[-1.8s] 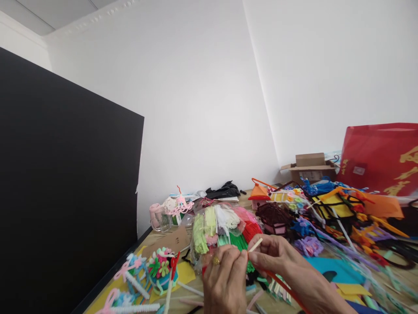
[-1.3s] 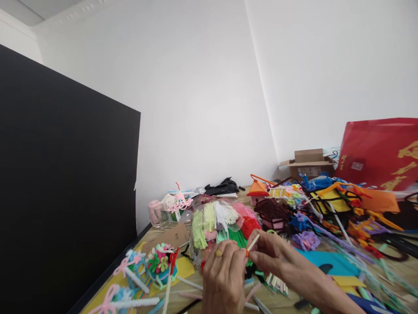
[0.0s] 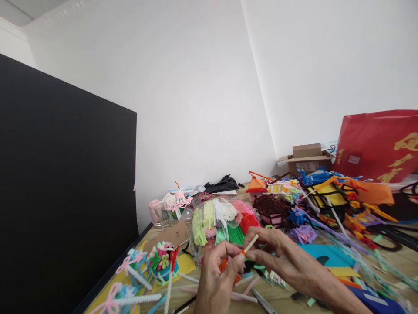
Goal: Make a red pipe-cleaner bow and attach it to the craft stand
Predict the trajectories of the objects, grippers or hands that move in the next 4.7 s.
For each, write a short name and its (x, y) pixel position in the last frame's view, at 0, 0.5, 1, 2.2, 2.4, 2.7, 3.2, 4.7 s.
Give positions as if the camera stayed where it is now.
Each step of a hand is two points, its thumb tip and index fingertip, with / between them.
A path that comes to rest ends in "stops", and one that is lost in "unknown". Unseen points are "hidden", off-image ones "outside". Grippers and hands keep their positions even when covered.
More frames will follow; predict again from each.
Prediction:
small pale stick: (251, 244) (247, 237) (245, 236) (248, 240) stops
orange-red pipe cleaner: (243, 254) (238, 244) (239, 243) (240, 249) stops
left hand: (244, 256)/(245, 263) (227, 241)/(229, 241) (234, 250)/(236, 240) (240, 249)/(243, 260) (238, 248)/(243, 265) (236, 247)/(241, 266) (232, 253)/(243, 244) (238, 249)/(239, 250)
right hand: (248, 253)/(250, 263) (241, 244)/(245, 254) (241, 240)/(249, 256) (246, 251)/(248, 261) (245, 251)/(244, 261) (243, 251)/(242, 256) (242, 241)/(250, 255) (241, 248)/(245, 257)

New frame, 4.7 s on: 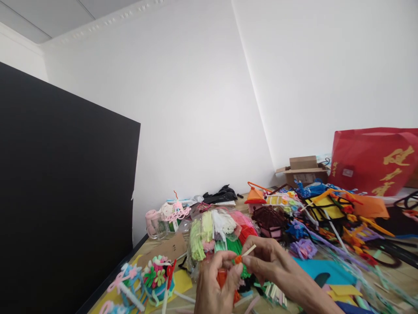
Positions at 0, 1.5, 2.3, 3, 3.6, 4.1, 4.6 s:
orange-red pipe cleaner: (238, 260) (243, 266) (273, 288) (240, 264) (243, 256) stops
left hand: (238, 262)/(239, 264) (241, 267)/(246, 280) (233, 266)/(243, 265) (236, 266)/(242, 272) (236, 266)/(243, 254) (235, 264)/(245, 265) (239, 264)/(245, 264)
right hand: (241, 261)/(245, 270) (247, 269)/(251, 278) (242, 260)/(252, 274) (242, 267)/(250, 275) (245, 257)/(252, 269) (247, 262)/(252, 272) (247, 261)/(253, 271)

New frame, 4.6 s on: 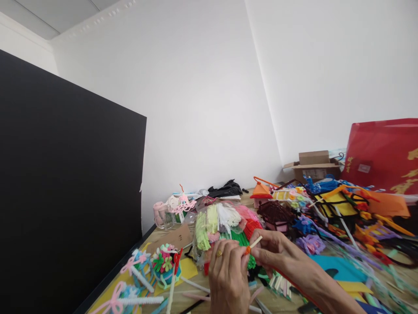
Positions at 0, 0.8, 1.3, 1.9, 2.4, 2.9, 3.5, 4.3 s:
orange-red pipe cleaner: (248, 250) (248, 250) (275, 274) (247, 251) (248, 255) (247, 253) (273, 269) (249, 257)

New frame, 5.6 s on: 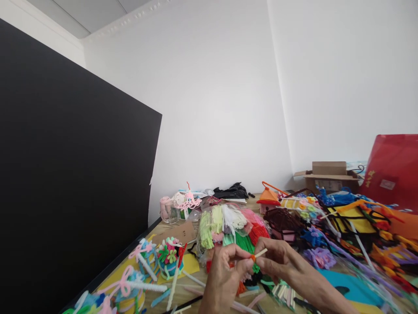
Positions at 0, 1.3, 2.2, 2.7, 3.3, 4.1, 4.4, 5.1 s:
small pale stick: (260, 254) (260, 254) (262, 250) (261, 251) (261, 252) (268, 256) (267, 247) (264, 254)
orange-red pipe cleaner: (253, 258) (254, 260) (256, 254) (253, 257) (255, 257) (262, 262) (259, 253) (260, 260)
left hand: (253, 261)/(254, 264) (249, 268)/(259, 270) (249, 257)/(258, 263) (250, 265)/(253, 249) (248, 255)/(256, 262) (265, 268)/(260, 266) (251, 259)/(259, 248) (258, 266)/(262, 271)
right hand: (257, 261)/(260, 271) (257, 263)/(262, 274) (259, 256)/(260, 265) (259, 256)/(262, 265) (258, 258)/(264, 269) (265, 266)/(269, 276) (265, 252)/(272, 264) (264, 262)/(271, 273)

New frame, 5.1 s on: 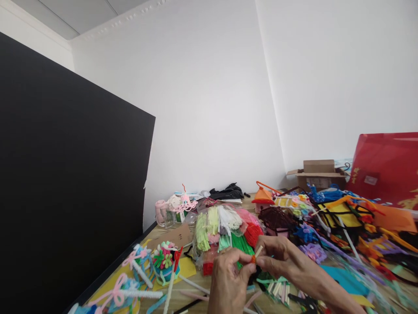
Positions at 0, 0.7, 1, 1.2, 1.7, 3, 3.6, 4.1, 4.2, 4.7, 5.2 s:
small pale stick: (257, 253) (258, 244) (256, 249) (256, 252) (258, 246) (258, 248) (257, 254) (256, 247) stops
orange-red pipe cleaner: (253, 259) (285, 275) (252, 255) (252, 259) (254, 252) (253, 253) (252, 260) (252, 253) (252, 253) (251, 256) (248, 255)
left hand: (251, 266)/(255, 270) (246, 258)/(255, 255) (244, 257)/(253, 263) (246, 264)/(253, 268) (247, 260)/(254, 253) (244, 256)/(253, 256) (251, 267)/(250, 254) (246, 259)/(254, 256) (244, 258)/(252, 257) (245, 259)/(253, 264) (246, 260)/(249, 247)
right hand: (257, 261)/(264, 272) (255, 250)/(261, 263) (255, 256)/(260, 267) (255, 259)/(261, 272) (257, 253)/(263, 263) (256, 255)/(260, 266) (257, 261)/(262, 272) (253, 251)/(261, 265) (253, 252)/(261, 265) (253, 258)/(258, 268) (254, 254)/(260, 264)

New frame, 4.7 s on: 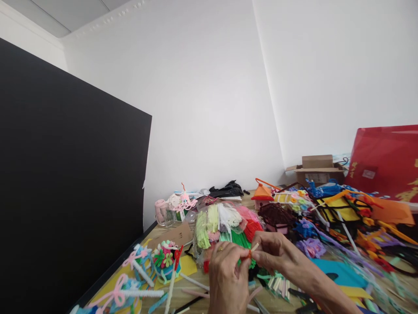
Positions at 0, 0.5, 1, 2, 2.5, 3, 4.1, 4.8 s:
orange-red pipe cleaner: (250, 254) (248, 253) (250, 252) (251, 253) (249, 250) (251, 252) (255, 253) (255, 261)
left hand: (245, 257)/(252, 262) (245, 258)/(248, 244) (245, 255)/(253, 260) (254, 257)/(240, 253) (247, 258)/(252, 246) (250, 257)/(250, 261) (255, 259)/(255, 261) (251, 263)/(250, 263)
right hand: (252, 255)/(258, 265) (253, 251)/(259, 261) (254, 254)/(260, 263) (254, 255)/(249, 256) (253, 247)/(257, 255) (255, 253)/(257, 258) (258, 253)/(260, 259) (260, 259)/(259, 264)

